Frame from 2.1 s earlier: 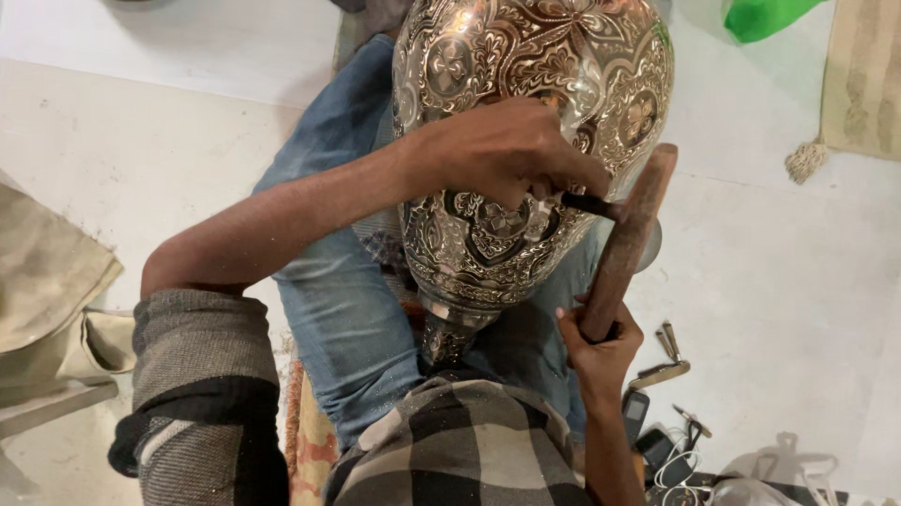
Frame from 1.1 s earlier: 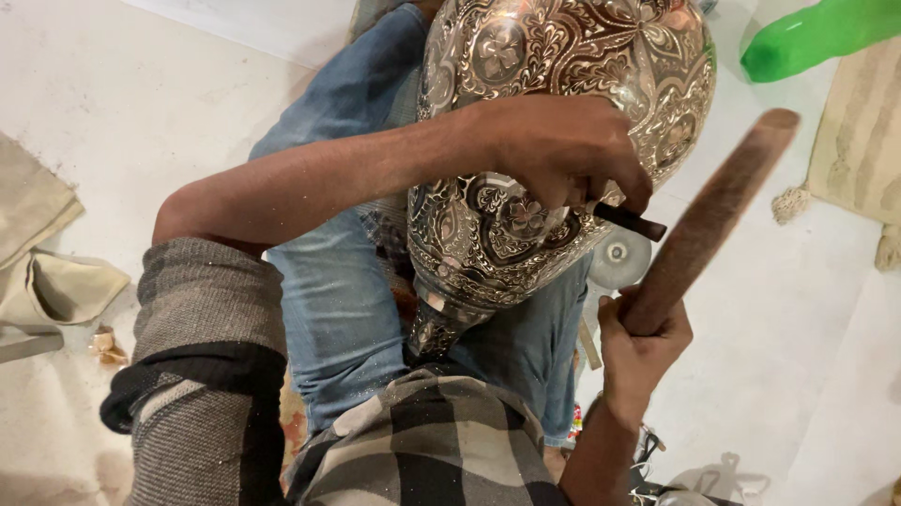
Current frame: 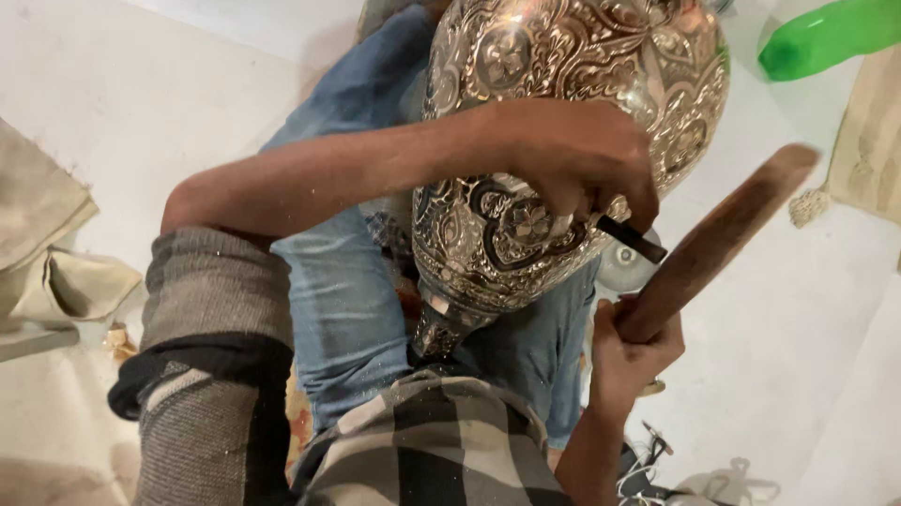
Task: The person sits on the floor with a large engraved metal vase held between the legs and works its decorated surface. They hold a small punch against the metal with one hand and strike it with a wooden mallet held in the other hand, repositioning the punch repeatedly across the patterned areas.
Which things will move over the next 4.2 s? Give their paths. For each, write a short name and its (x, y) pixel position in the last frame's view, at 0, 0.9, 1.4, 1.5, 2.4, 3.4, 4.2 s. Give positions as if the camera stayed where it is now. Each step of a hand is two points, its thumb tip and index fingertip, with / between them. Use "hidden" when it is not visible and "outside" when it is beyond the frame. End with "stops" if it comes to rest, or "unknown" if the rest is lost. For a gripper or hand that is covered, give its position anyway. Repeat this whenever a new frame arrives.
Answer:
small dark metal punch: (626, 238) (622, 240) (619, 236) (642, 225) (615, 238) (611, 245) (616, 247)
wooden stick mallet: (715, 243) (741, 342) (689, 268) (690, 260) (748, 318) (723, 275) (730, 364)
left hand: (589, 209)/(630, 233) (585, 199)/(621, 226) (580, 204)/(626, 226) (591, 207)/(649, 220) (572, 201)/(619, 222) (578, 210)/(613, 236) (592, 206)/(624, 236)
right hand: (602, 302)/(621, 308) (611, 310)/(635, 317) (582, 302)/(600, 309) (572, 311)/(591, 312) (598, 305)/(617, 314) (582, 307)/(603, 310) (599, 315)/(628, 326)

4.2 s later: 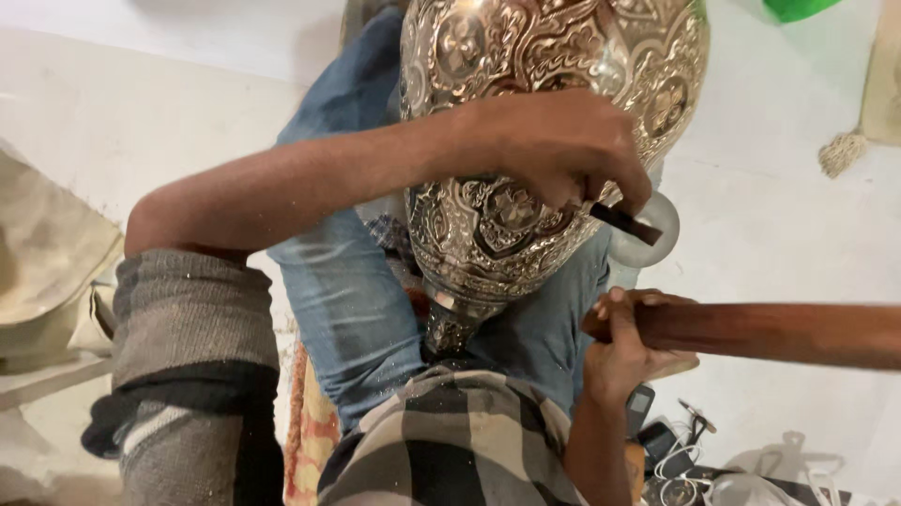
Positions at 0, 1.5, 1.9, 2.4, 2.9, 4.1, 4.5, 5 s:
small dark metal punch: (621, 222) (538, 180) (537, 183) (537, 186) (541, 189) (557, 195) (559, 205) (563, 213)
wooden stick mallet: (760, 332) (644, 188) (579, 152) (557, 130) (569, 124) (632, 149) (647, 170) (682, 186)
left hand: (592, 183)/(627, 209) (494, 186)/(526, 164) (500, 186)/(523, 158) (493, 193)/(526, 165) (496, 193)/(530, 165) (498, 197)/(548, 175) (498, 207)/(553, 181) (502, 212)/(564, 186)
right hand: (615, 294)/(647, 302) (619, 302)/(643, 303) (692, 297)/(705, 243) (662, 269)/(689, 223) (652, 252)/(679, 209) (666, 274)/(694, 248) (656, 285)/(687, 274) (642, 287)/(665, 291)

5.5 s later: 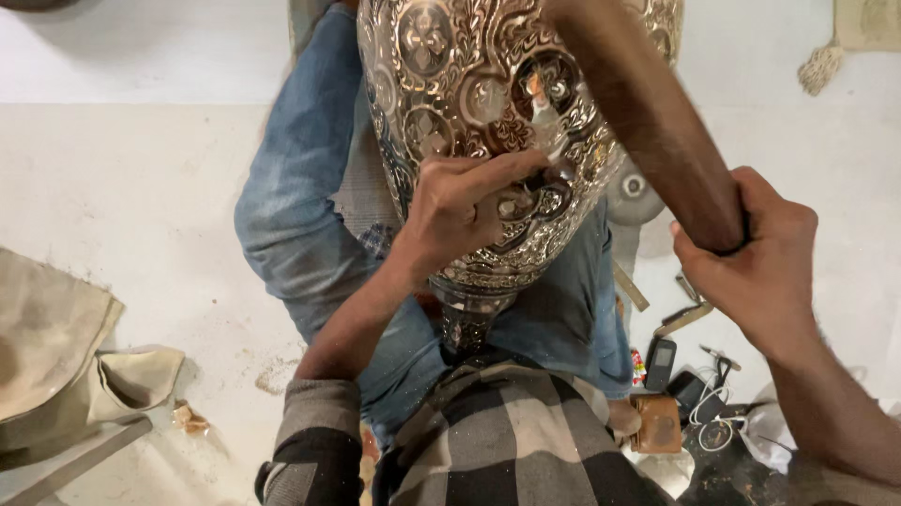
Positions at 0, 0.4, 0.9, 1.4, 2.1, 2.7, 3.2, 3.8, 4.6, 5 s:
small dark metal punch: (546, 176) (549, 169) (480, 133) (531, 165) (531, 145) (529, 165) (541, 145) (546, 144) (545, 159) (552, 154)
wooden stick mallet: (650, 119) (793, 87) (683, 107) (649, 104) (591, 72) (540, 116) (654, 52) (627, 68) (560, 103) (580, 90)
left hand: (496, 178)/(544, 151) (486, 192)/(536, 150) (496, 172)/(487, 117) (478, 187)/(517, 151) (480, 165)/(523, 127) (484, 175)/(520, 127) (494, 167)/(535, 125) (495, 169)/(531, 136) (499, 175)/(544, 124) (507, 169)/(550, 133)
right hand: (682, 231)/(703, 211) (653, 209)/(673, 183) (623, 226)/(641, 197) (641, 213)/(675, 197) (659, 185)/(675, 144) (679, 197)/(699, 154) (675, 170)/(696, 125) (675, 192)/(701, 151) (689, 193)/(711, 152) (699, 201)/(716, 159)

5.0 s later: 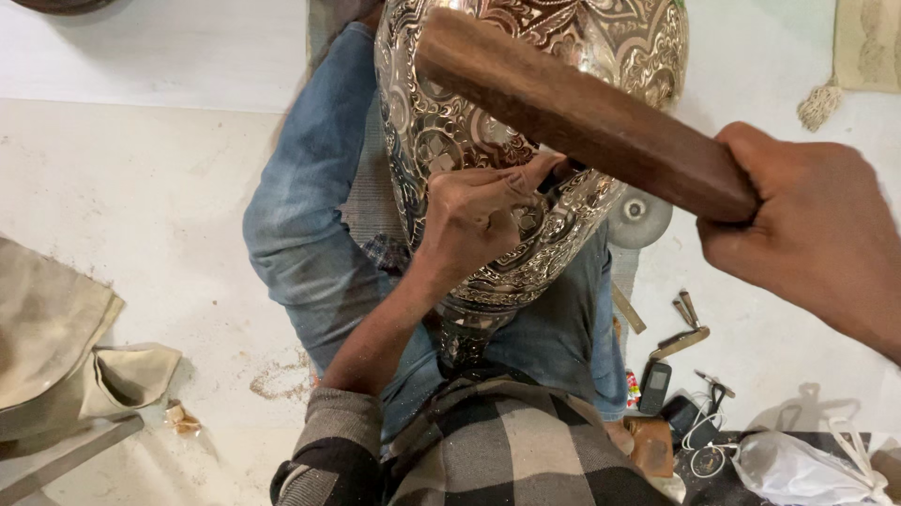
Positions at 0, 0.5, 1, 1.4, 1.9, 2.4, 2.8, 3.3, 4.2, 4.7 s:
small dark metal punch: (555, 176) (550, 183) (503, 153) (237, 240) (619, 175) (618, 233) (616, 242) (615, 242) (615, 246) (614, 251)
wooden stick mallet: (584, 115) (575, 124) (622, 108) (658, 280) (683, 301) (686, 304) (778, 354) (769, 325) (749, 267) (770, 348)
left hand: (510, 188)/(553, 156) (507, 191)/(556, 152) (488, 166)/(506, 150) (264, 256)/(227, 229) (569, 190)/(622, 163) (576, 205)/(619, 226) (569, 210)/(608, 228) (569, 206)/(611, 230) (571, 207)/(596, 226) (569, 207)/(594, 228)
right hand: (696, 228)/(714, 188) (684, 215)/(707, 179) (657, 231)/(674, 203) (584, 327)/(594, 326) (589, 311)/(602, 311) (603, 315)/(623, 313) (634, 312)/(667, 315) (635, 294)/(679, 301) (623, 282)/(646, 284) (628, 285)/(663, 295)

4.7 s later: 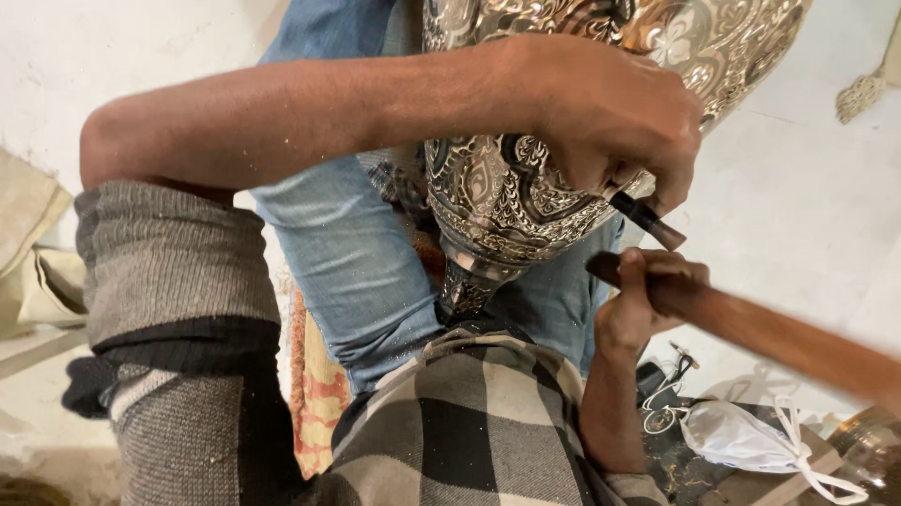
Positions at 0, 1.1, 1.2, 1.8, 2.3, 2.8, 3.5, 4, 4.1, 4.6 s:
small dark metal punch: (643, 218) (635, 224) (631, 224) (621, 226) (629, 224) (687, 183) (627, 199) (623, 214) (619, 213) (628, 206)
wooden stick mallet: (760, 332) (692, 260) (748, 328) (720, 340) (732, 320) (661, 263) (641, 229) (660, 246) (695, 288) (705, 268)
left hand: (605, 163)/(627, 190) (608, 169)/(630, 204) (605, 169)/(626, 206) (595, 160)/(611, 202) (597, 163)/(610, 187) (623, 159)/(697, 175) (583, 160)/(648, 180) (582, 171)/(636, 197) (580, 165)/(629, 196) (595, 158)/(636, 179)
right hand: (633, 254)/(667, 269) (614, 256)/(659, 265) (623, 259)/(660, 267) (621, 252)/(646, 268) (614, 253)/(664, 265) (568, 256)/(588, 260) (559, 278)/(586, 266) (555, 262)/(592, 259) (568, 259)/(603, 261) (577, 260)/(606, 262)

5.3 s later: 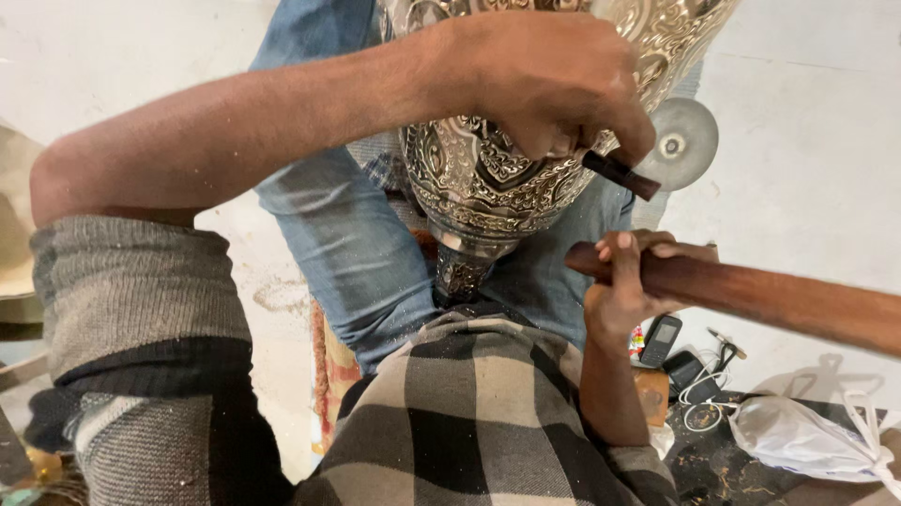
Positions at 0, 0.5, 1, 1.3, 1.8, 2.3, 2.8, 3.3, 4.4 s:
small dark metal punch: (617, 173) (625, 171) (638, 169) (640, 164) (642, 165) (641, 169) (636, 173) (284, 148) outside
wooden stick mallet: (746, 294) (720, 177) (749, 256) (759, 180) (757, 224) (757, 229) (746, 168) (616, 237) (613, 211)
left hand: (571, 134)/(617, 152) (588, 128)/(632, 154) (590, 110)/(632, 149) (587, 115)/(633, 152) (601, 112)/(641, 155) (597, 114)/(632, 157) (604, 124)/(638, 164) (311, 162)/(290, 141) outside
right hand: (630, 236)/(676, 248) (607, 222)/(644, 231) (625, 218)/(659, 230) (618, 216)/(648, 226) (621, 212)/(682, 205) (631, 214)/(698, 214) (633, 202)/(664, 203) (561, 265)/(575, 253) (566, 223)/(551, 201)

